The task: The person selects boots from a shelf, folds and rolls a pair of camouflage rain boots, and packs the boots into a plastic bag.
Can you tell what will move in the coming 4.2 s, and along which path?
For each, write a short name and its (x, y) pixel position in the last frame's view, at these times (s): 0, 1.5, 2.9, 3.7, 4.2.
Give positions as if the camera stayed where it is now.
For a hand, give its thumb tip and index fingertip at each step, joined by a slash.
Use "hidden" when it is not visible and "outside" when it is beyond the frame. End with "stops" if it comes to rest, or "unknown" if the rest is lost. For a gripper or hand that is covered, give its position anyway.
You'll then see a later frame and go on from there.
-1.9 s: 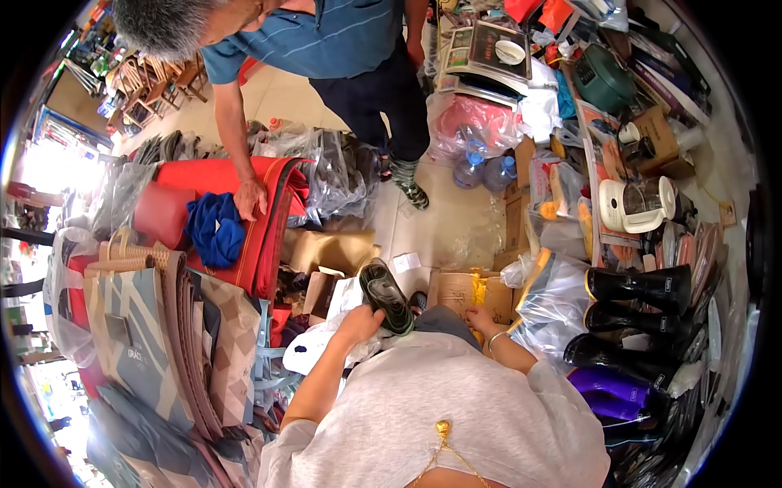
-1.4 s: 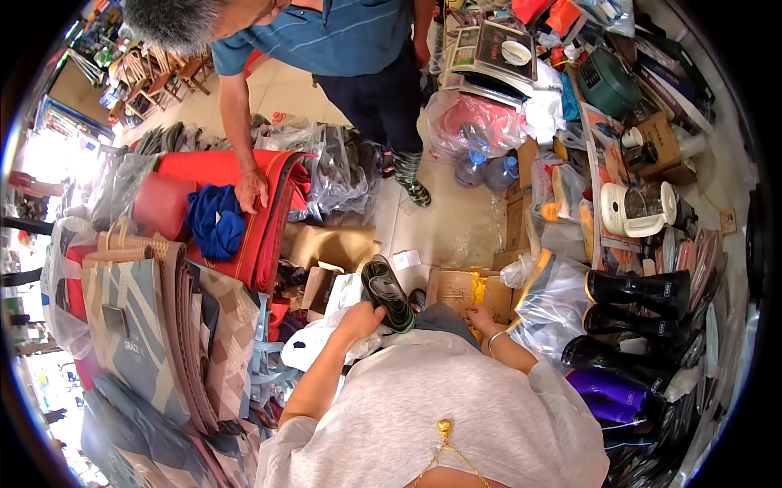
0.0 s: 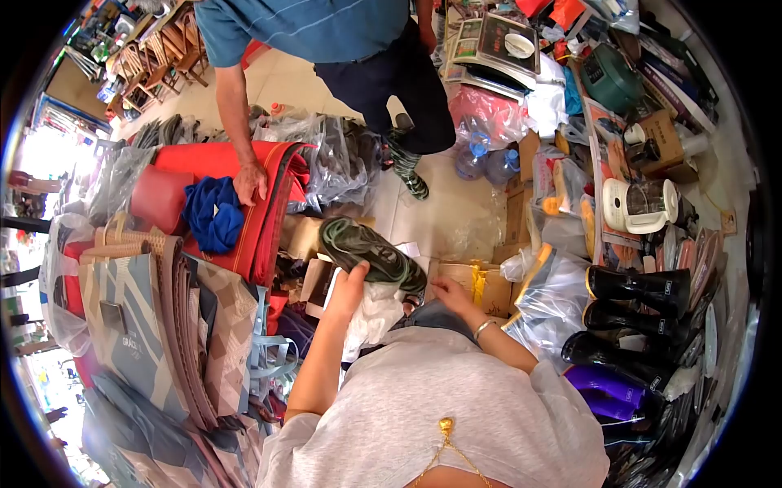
camouflage rain boot: (373, 256) (364, 269) (447, 157) (437, 171) (444, 252)
white plastic bag: (373, 317) (434, 259) (443, 295) (429, 249) (414, 271)
left hand: (364, 264)/(369, 257) (375, 289)/(386, 288) (418, 144)/(416, 139) (410, 125)/(408, 125) (408, 144)/(416, 140)
right hand: (434, 288)/(431, 283) (389, 294)/(399, 260) (448, 285)/(458, 272) (454, 230)/(453, 233) (459, 272)/(451, 287)

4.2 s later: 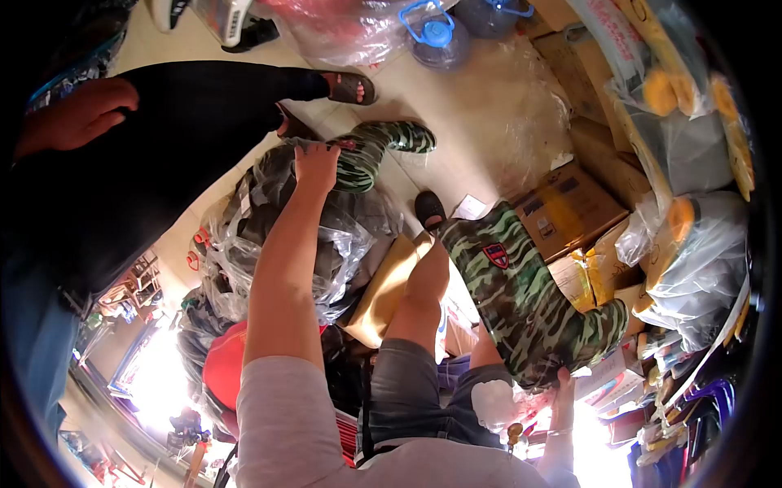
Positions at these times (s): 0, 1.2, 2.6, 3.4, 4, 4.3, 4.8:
camouflage rain boot: (525, 299) (609, 485) outside (601, 458) (614, 450) (619, 468) (619, 469)
camouflage rain boot: (373, 149) (456, 335) (571, 387) (576, 394) (595, 393) (605, 393) (609, 466)
white plastic bag: (495, 405) outside outside (571, 485) (626, 471) (612, 486) outside
left hand: (332, 163)/(333, 142) (473, 393)/(456, 367) (583, 427)/(590, 402) (573, 429)/(588, 405) (596, 411)/(601, 403) (586, 425)/(598, 400) outside/(577, 464)
right hand: (556, 374)/(554, 356) (623, 485)/(652, 464) outside (573, 454)/(609, 446) (597, 449)/(630, 435) (617, 457)/(639, 452) outside

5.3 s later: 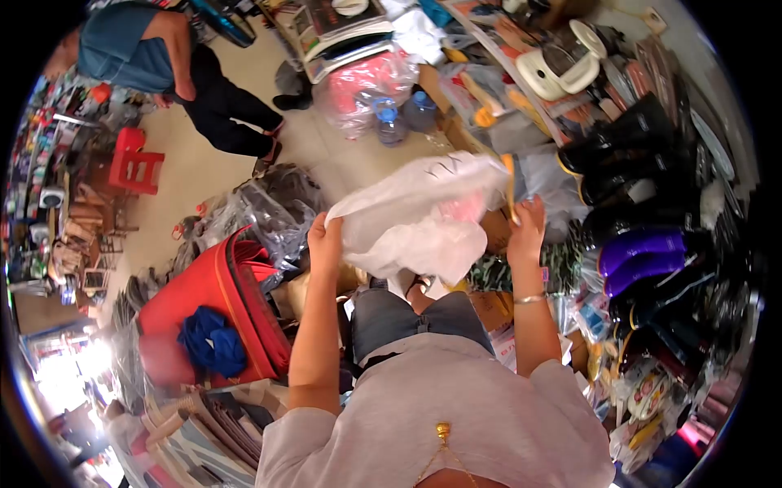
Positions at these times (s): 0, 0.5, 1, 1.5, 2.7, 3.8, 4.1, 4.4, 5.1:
camouflage rain boot: (538, 268) (538, 268) (538, 268) (538, 268) (538, 268) (538, 268) (532, 260) (526, 273) (445, 214)
white plastic bag: (418, 220) (352, 229) (400, 218) (390, 234) (383, 202) (415, 245) (386, 271) (359, 267) (279, 211)
left hand: (342, 219)/(346, 216) (276, 226)/(282, 214) (311, 241)/(319, 228) (328, 267)/(327, 256) (343, 255)/(321, 227) (283, 214)/(284, 204) (307, 257)/(302, 245) (317, 273)/(306, 259) (188, 198)/(188, 206)
right hand: (513, 211)/(526, 196) (421, 224)/(420, 215) (484, 203)/(475, 189) (454, 217)/(461, 198) (460, 223)/(440, 196) (481, 291)/(478, 282) (518, 263)/(521, 254) (519, 272)/(521, 264) (470, 215)/(458, 201)

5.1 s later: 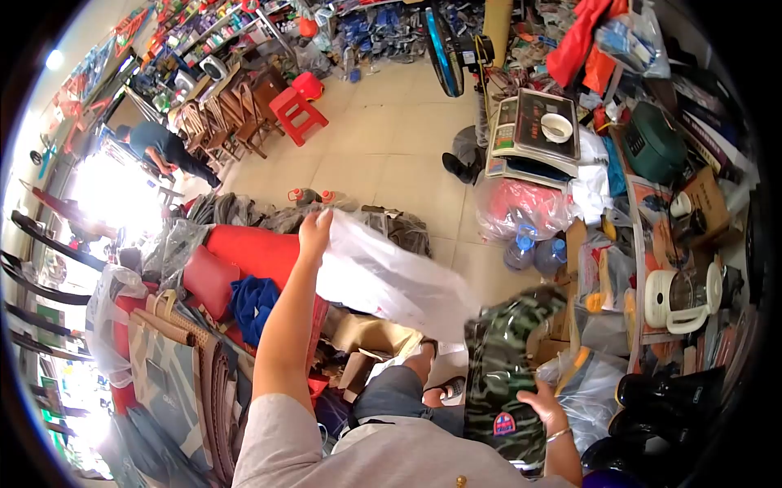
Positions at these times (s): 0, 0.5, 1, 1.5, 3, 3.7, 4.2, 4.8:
camouflage rain boot: (503, 378) (416, 216) (389, 144) (375, 109) (254, 94) (240, 93) (246, 97) (258, 99)
camouflage rain boot: (538, 311) (418, 144) (367, 117) (396, 93) (240, 102) (219, 110) (237, 104) hidden
white plastic bag: (391, 281) (354, 138) (326, 88) (328, 99) (206, 117) (201, 97) (219, 90) (251, 95)
left hand: (329, 212)/(324, 215) (326, 94)/(322, 99) (316, 113)/(313, 103) (339, 112)/(337, 109) (210, 104)/(211, 110) (214, 91)/(213, 95) (234, 79)/(229, 81) (247, 91)/(244, 93)
right hand: (519, 394)/(520, 375) (474, 224)/(459, 217) (415, 138)/(403, 147) (393, 100)/(385, 103) (254, 97)/(253, 102) (230, 104)/(230, 107) (232, 109)/(232, 111) (258, 100)/(259, 104)

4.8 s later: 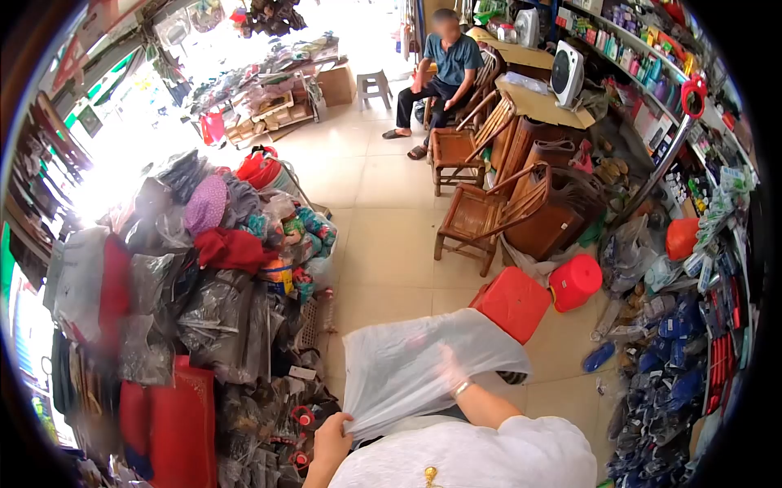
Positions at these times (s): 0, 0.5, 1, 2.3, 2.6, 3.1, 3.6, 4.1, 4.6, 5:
camouflage rain boot: (422, 372) hidden hidden hidden hidden (394, 91) hidden hidden hidden (388, 123)
white plastic bag: (422, 364) (407, 281) (398, 212) (387, 91) (395, 89) (411, 89) (402, 87) (384, 112) (378, 129) (372, 127)
left hand: (350, 434)/(349, 420) (338, 282)/(342, 260) (392, 209)/(398, 206) (395, 79)/(393, 82) (395, 75)/(395, 78) (396, 73)/(396, 76) (392, 81)/(394, 92) (388, 107)/(384, 115) (382, 126)/(375, 135) (374, 125)/(364, 136)
right hand: (434, 354)/(432, 349) (413, 314)/(414, 306) (397, 237)/(397, 232) (407, 107)/(408, 114) (399, 108)/(396, 113) (411, 111)/(409, 110) (392, 89)/(392, 89) (409, 117)/(409, 118) (424, 128)/(427, 132) (428, 141)/(431, 144)

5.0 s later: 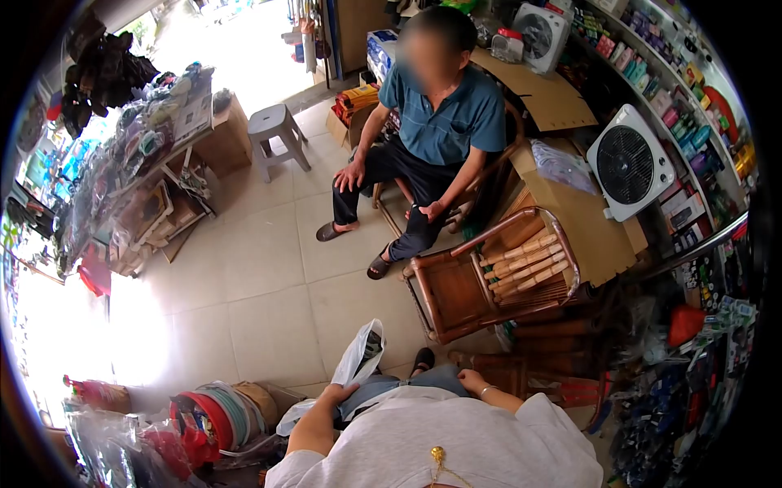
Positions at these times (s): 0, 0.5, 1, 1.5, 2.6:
camouflage rain boot: (370, 348) (363, 351) (366, 343) (399, 352) hidden
white plastic bag: (348, 372) (359, 364) (356, 365) (362, 385) (339, 362)
left hand: (358, 385)/(341, 389) (356, 387)/(344, 397) (358, 392)/(346, 393) (369, 399)/(357, 403) (356, 386)/(348, 391)
right hand: (455, 379)/(457, 378) (446, 361)/(447, 360) (438, 356)/(441, 353) (410, 335)/(419, 327) (407, 318)/(404, 320)

